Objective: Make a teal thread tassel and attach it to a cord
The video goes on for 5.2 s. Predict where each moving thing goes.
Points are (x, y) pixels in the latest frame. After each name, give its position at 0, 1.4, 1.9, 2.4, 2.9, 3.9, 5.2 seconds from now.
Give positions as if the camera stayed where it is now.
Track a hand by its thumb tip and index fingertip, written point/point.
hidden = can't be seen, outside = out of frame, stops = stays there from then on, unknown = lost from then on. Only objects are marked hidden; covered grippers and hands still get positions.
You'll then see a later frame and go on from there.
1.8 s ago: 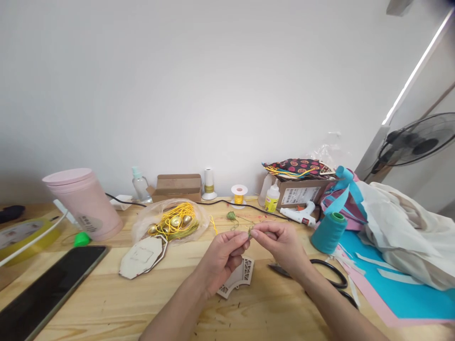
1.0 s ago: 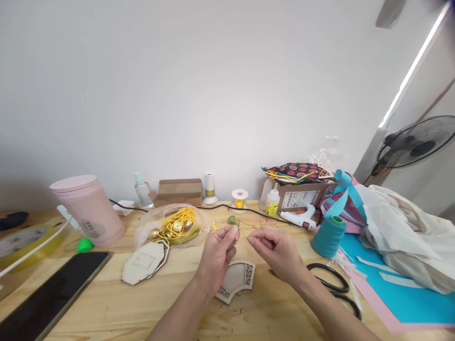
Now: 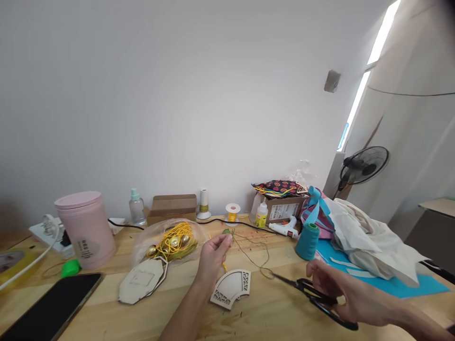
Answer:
black scissors: (311, 294) (272, 256) (298, 268) (300, 258) stops
small blue-handled tool: hidden (226, 249) (225, 263) (233, 263) hidden hidden (235, 254)
left hand: (233, 236)/(233, 240) (241, 243)/(242, 244) (239, 240)/(236, 251) (246, 247)/(239, 257) (251, 250)/(246, 260) (250, 247)/(249, 254) (248, 246)/(250, 251)
right hand: (329, 306)/(310, 280) (267, 261)/(270, 250) (305, 270)/(293, 266) (251, 245)/(244, 244) (254, 250)/(251, 251) (254, 244)/(253, 239) (253, 244)/(252, 248)

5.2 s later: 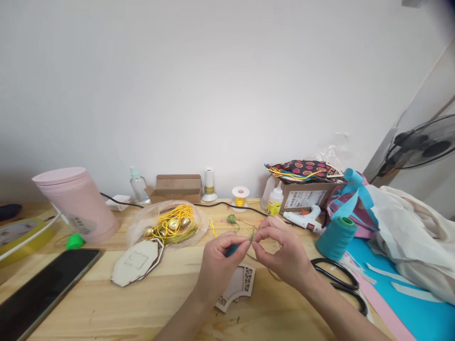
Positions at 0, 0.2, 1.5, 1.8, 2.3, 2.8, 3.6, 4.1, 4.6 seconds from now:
left hand: (249, 242)/(252, 247) (250, 242)/(253, 249) (248, 240)/(249, 245) (247, 239)/(245, 250) (247, 240)/(245, 249) (248, 241)/(248, 246) (245, 238)/(242, 248) (249, 239)/(246, 240) (250, 240)/(248, 242)

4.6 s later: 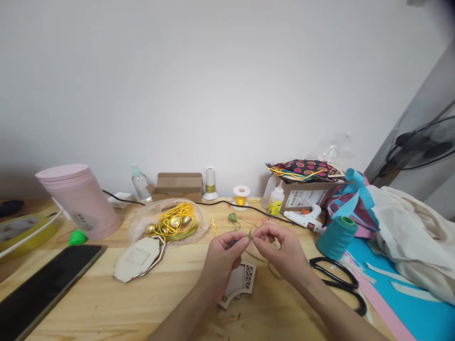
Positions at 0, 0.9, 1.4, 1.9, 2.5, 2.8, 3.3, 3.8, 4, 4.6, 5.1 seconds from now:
olive green cord: (250, 239) (251, 242) (254, 246) stops
left hand: (252, 238)/(249, 240) (252, 240)/(254, 243) (252, 244)/(252, 253) (254, 245)/(257, 251) (254, 245)/(259, 250) (255, 245)/(252, 241) (254, 242)/(250, 246) (252, 242)/(251, 246) (253, 241)/(249, 244) (253, 244)/(254, 249) (254, 243)/(253, 245)

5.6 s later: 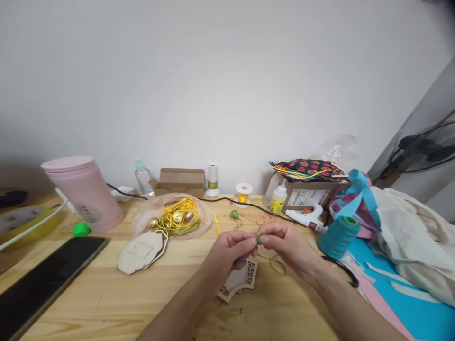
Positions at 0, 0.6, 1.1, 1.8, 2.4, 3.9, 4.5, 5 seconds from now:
olive green cord: (259, 243) (258, 244) (253, 234) stops
small blue-handled tool: (238, 260) hidden hidden hidden hidden (234, 239) stops
left hand: (258, 240)/(259, 251) (259, 241)/(259, 251) (253, 230)/(254, 240) (254, 232)/(255, 240) (254, 233)/(251, 241) (252, 232)/(250, 238) (252, 232)/(252, 238) (254, 233)/(254, 240)

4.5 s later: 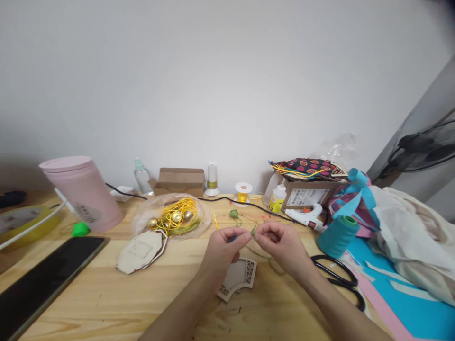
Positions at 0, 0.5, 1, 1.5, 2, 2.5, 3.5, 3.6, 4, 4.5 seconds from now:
small blue-handled tool: (232, 239) (234, 239) (234, 240) (233, 241) (235, 241) (237, 260) hidden hidden hidden hidden

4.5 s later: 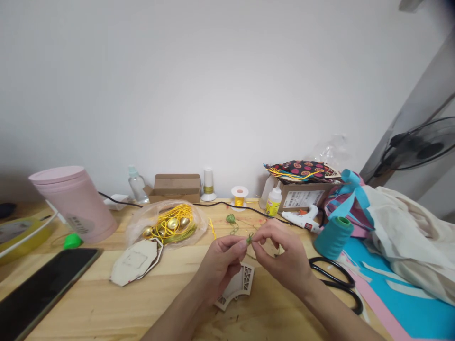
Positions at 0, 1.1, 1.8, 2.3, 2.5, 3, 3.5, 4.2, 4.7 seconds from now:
left hand: (249, 241)/(248, 251) (248, 240)/(248, 242) (249, 241)/(248, 243) (245, 242)/(238, 253) (246, 244)/(239, 256) (246, 243)/(241, 255) (245, 243)/(241, 253) (247, 243)/(247, 249) (247, 240)/(245, 249)
right hand: (256, 241)/(254, 245) (254, 244)/(256, 248) (256, 241)/(256, 247) (253, 251)/(248, 248) (253, 249)/(246, 249) (254, 245)/(249, 247) (253, 245)/(249, 247) (255, 244)/(251, 249) (254, 240)/(251, 246)

